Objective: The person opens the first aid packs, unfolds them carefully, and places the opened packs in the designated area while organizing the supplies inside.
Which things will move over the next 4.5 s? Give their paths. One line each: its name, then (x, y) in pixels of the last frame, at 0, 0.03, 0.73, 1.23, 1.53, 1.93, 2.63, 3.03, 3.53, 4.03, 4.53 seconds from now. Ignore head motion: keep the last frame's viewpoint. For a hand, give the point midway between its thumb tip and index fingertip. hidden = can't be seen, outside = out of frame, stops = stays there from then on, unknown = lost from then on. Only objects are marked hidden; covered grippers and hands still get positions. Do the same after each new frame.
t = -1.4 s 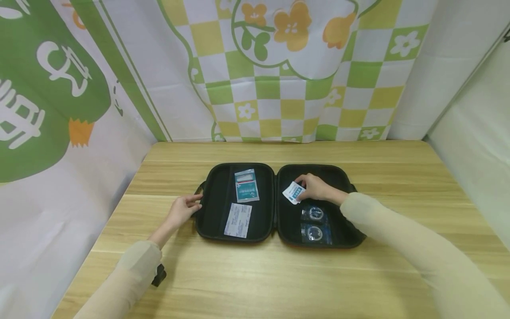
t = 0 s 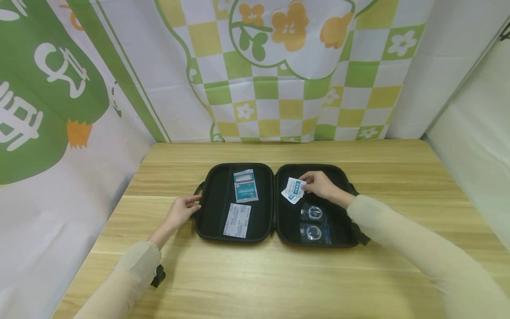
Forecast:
white and blue wipe packet: (296, 188) (297, 187) (307, 183) (319, 180) (326, 181) (335, 181) (333, 188) (329, 191) (321, 193) (319, 192) (313, 193)
right hand: (304, 184) (304, 184) (315, 177) (327, 175) (334, 174) (342, 175) (341, 182) (338, 185) (330, 187) (325, 187) (322, 188)

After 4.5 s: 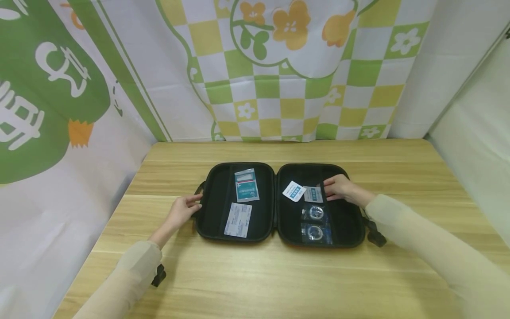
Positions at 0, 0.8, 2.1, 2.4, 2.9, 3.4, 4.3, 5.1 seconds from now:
right hand: (323, 188) (326, 186) (313, 173) (305, 177) (299, 182) (297, 187) (296, 189) (302, 185)

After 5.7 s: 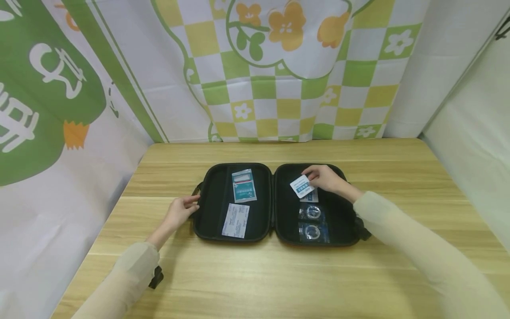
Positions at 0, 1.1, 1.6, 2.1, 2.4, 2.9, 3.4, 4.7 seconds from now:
white and blue wipe packet: (302, 185) (324, 178) (334, 177) (331, 178) (328, 178) (325, 178) (318, 179) (309, 180)
right hand: (309, 178) (333, 170) (343, 171) (341, 171) (340, 172) (336, 172) (329, 174) (319, 176)

